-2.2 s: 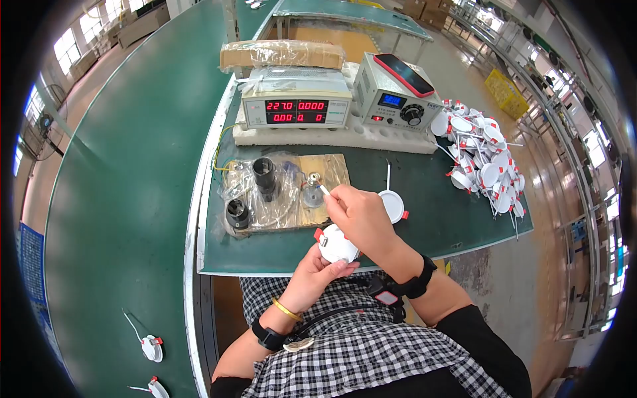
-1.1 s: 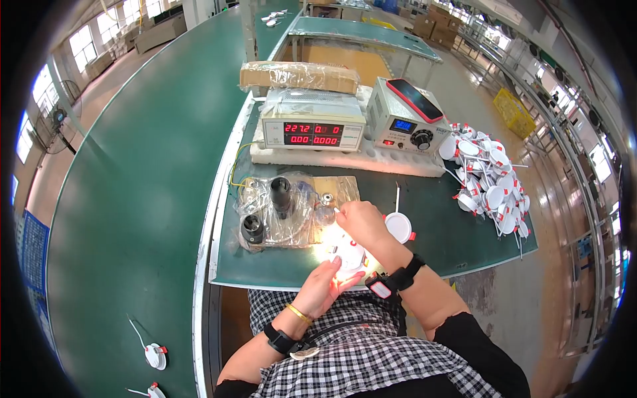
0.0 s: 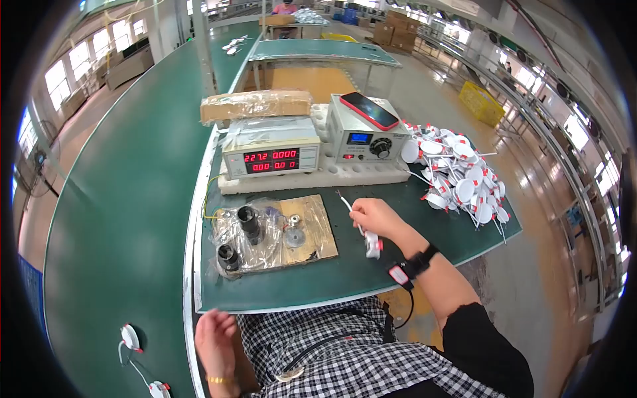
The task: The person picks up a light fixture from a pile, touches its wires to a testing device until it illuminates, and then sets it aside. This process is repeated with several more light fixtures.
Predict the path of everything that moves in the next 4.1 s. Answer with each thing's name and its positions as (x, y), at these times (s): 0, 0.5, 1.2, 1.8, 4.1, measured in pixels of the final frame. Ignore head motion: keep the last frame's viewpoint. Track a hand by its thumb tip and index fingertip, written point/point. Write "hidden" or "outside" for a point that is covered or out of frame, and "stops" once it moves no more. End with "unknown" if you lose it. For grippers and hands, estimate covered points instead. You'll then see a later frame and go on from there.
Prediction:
white round downlight with red clips: (372, 244) (326, 296) (316, 268) (321, 265) (321, 264)
left hand: (206, 319)/(214, 309) (301, 243)/(304, 222) (310, 275)/(332, 274) (322, 272)/(334, 267) (322, 270)/(333, 265)
right hand: (353, 219)/(357, 220) (318, 262)/(317, 267) (326, 228)/(320, 230) (316, 236)/(319, 240) unknown

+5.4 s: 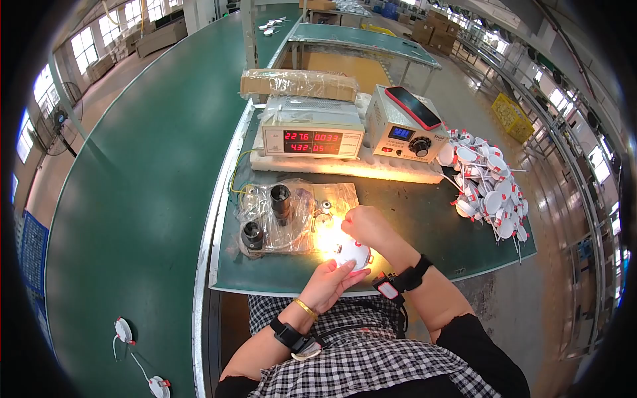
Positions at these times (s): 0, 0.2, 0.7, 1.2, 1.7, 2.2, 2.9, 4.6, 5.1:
white round downlight with red clips: (465, 208) (465, 208) (465, 208) (465, 208) (465, 208) (465, 208) (465, 208) hidden (408, 254)

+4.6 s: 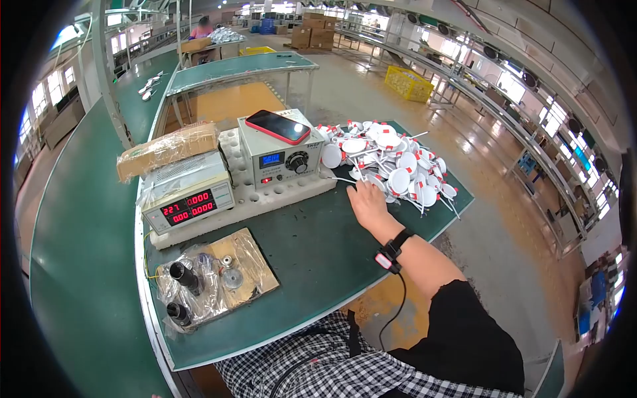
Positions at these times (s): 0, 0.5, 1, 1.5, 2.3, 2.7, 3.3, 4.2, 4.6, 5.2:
white round downlight with red clips: hidden (322, 275) (289, 318) (255, 305) (274, 306) (267, 301) stops

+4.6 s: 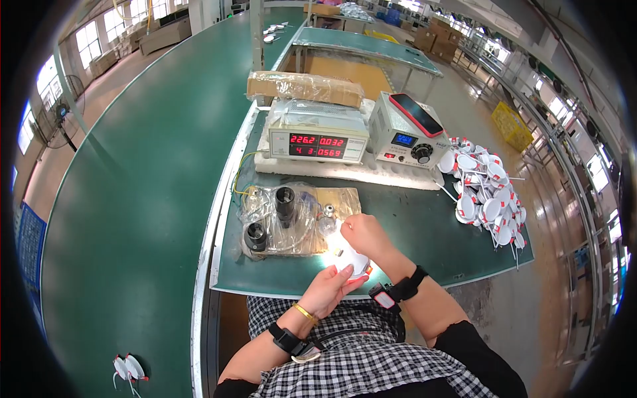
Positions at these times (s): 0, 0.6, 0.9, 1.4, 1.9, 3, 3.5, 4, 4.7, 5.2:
white round downlight with red clips: (351, 263) (352, 261) (352, 262) (351, 261) (351, 262) (352, 264) (354, 265) (355, 264) (355, 264) (355, 250)
left hand: (350, 266)/(360, 267) (351, 266)/(360, 267) (349, 266)/(360, 266) (351, 265)/(359, 267) (349, 264)/(357, 268) (348, 263)/(359, 265) (344, 262)/(359, 264) (349, 266)/(360, 265) (347, 265)/(359, 264) (333, 262)/(347, 249)
right hand: (345, 226)/(348, 231) (344, 225)/(347, 231) (344, 225)/(347, 231) (344, 226)/(347, 232) (344, 225)/(348, 231) (344, 225)/(348, 231) (345, 225)/(348, 231) (345, 226)/(348, 230) (344, 225)/(348, 230) (345, 273)/(353, 230)

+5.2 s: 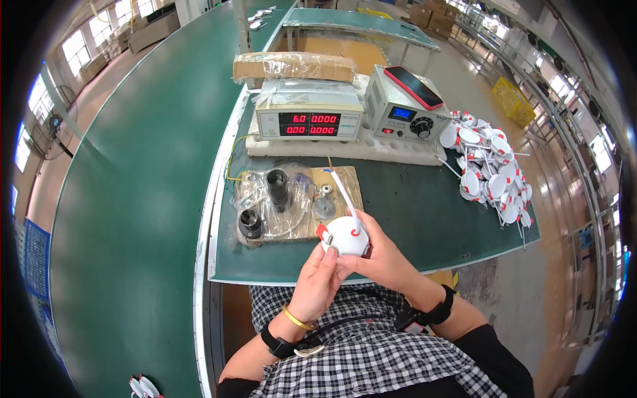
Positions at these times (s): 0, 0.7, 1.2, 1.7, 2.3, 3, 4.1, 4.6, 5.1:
white round downlight with red clips: (344, 238) (343, 236) (363, 246) (357, 246) (307, 266) (131, 328) stops
white round downlight with red clips: (470, 184) (470, 184) (470, 184) (470, 184) (470, 184) (381, 261) (355, 245) (356, 240) (356, 240)
left hand: (329, 248)/(345, 233) (326, 243)/(345, 232) (351, 244)/(371, 245) (349, 244)/(365, 244) (282, 278)/(296, 269) (332, 223)/(340, 199) (351, 254)/(363, 248) (352, 245)/(364, 242) (362, 248)/(365, 240)
right hand: (342, 260)/(350, 212) (352, 234)/(348, 206) (353, 209)/(357, 217) (348, 209)/(353, 215) (407, 175)/(407, 177) (376, 229)/(374, 233) (358, 201)/(354, 202) (350, 210)/(353, 213) (348, 210)/(351, 212)

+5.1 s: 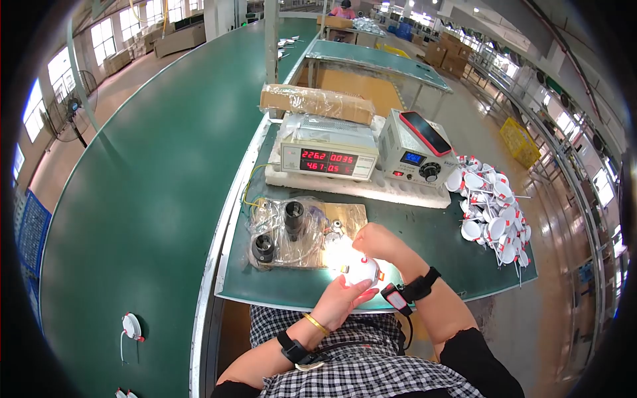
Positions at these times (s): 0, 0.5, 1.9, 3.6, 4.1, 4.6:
white round downlight with red clips: (361, 273) (361, 273) (363, 274) hidden (177, 352) (177, 352)
white round downlight with red clips: (454, 180) (454, 180) (454, 180) hidden (445, 198) (432, 206)

